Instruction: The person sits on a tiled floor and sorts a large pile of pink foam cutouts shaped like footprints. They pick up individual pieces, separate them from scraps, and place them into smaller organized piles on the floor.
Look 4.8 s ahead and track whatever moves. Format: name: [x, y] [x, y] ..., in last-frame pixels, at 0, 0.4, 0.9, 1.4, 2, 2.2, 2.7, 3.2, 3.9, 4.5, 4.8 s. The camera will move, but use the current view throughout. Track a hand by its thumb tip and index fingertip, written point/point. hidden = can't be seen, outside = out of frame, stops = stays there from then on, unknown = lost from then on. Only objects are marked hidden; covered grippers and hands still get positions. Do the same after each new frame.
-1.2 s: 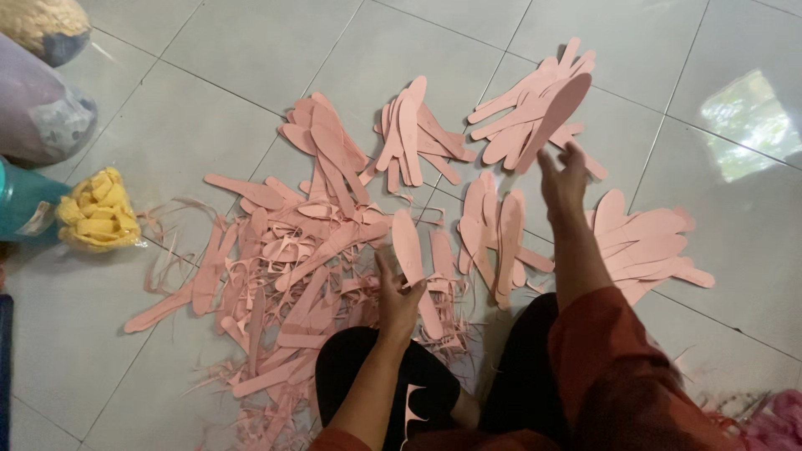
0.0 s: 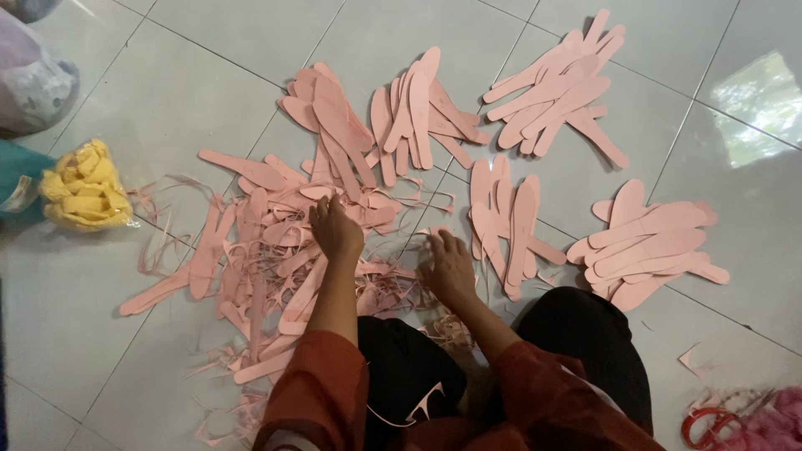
bunch of pink foam cutouts: hidden [345, 216] [343, 224] [349, 271] [448, 237] [453, 222] [432, 277] [450, 254] [427, 273] [465, 290] [462, 276]
pink foam footprint cutout: hidden hidden hidden hidden [477, 224] [506, 210] [461, 266] [478, 251] [600, 226] [470, 286] [505, 264]
left hand: [352, 219]/[336, 191] [362, 252]/[323, 216] [367, 277]/[336, 247] [309, 278]/[309, 274] [343, 278]/[328, 275] [391, 282]/[342, 266] [443, 276]/[436, 262] [461, 246]/[438, 232] [436, 262]/[439, 247] [478, 293]/[469, 283] [458, 270]/[468, 275]
right hand: [425, 266]/[432, 235] [411, 249]/[415, 233] [365, 266]/[376, 244] [396, 281]/[407, 272] [468, 274]/[475, 263] [472, 267]/[468, 260] [459, 341]/[457, 319] [465, 277]/[465, 254] [581, 238]/[569, 223] [458, 277]/[476, 236] [496, 247]/[489, 237]

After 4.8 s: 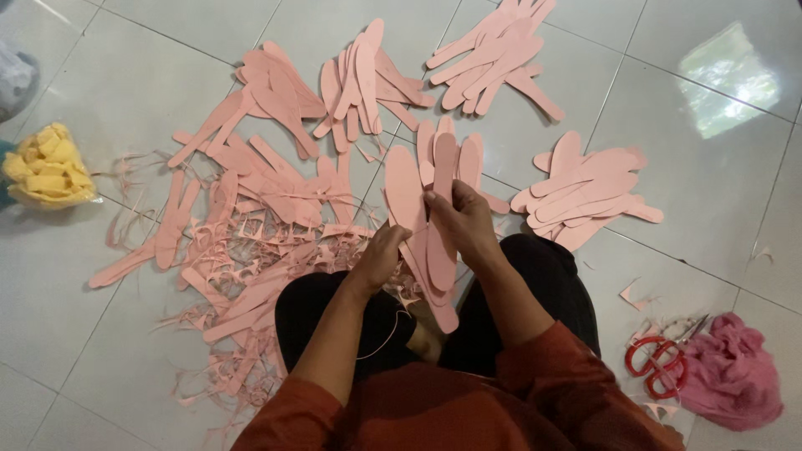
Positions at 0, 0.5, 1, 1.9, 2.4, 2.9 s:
bunch of pink foam cutouts: [414, 232] [403, 222] [384, 202] [388, 201] [395, 213] [392, 211]
pink foam footprint cutout: [442, 210] [458, 205] [452, 169] [466, 149] hidden hidden
pink foam footprint cutout: [411, 225] [410, 212] [385, 183] [390, 185] [480, 182] [433, 214]
left hand: [406, 224]/[419, 231] [404, 214]/[399, 208] [380, 191]/[381, 189] [378, 182]/[388, 183] [388, 185]/[408, 193] [397, 183]/[405, 191]
right hand: [431, 193]/[427, 187] [452, 186]/[441, 180] [483, 174]/[479, 174] [467, 174]/[462, 178] [478, 169]/[472, 167] [440, 194]/[438, 191]

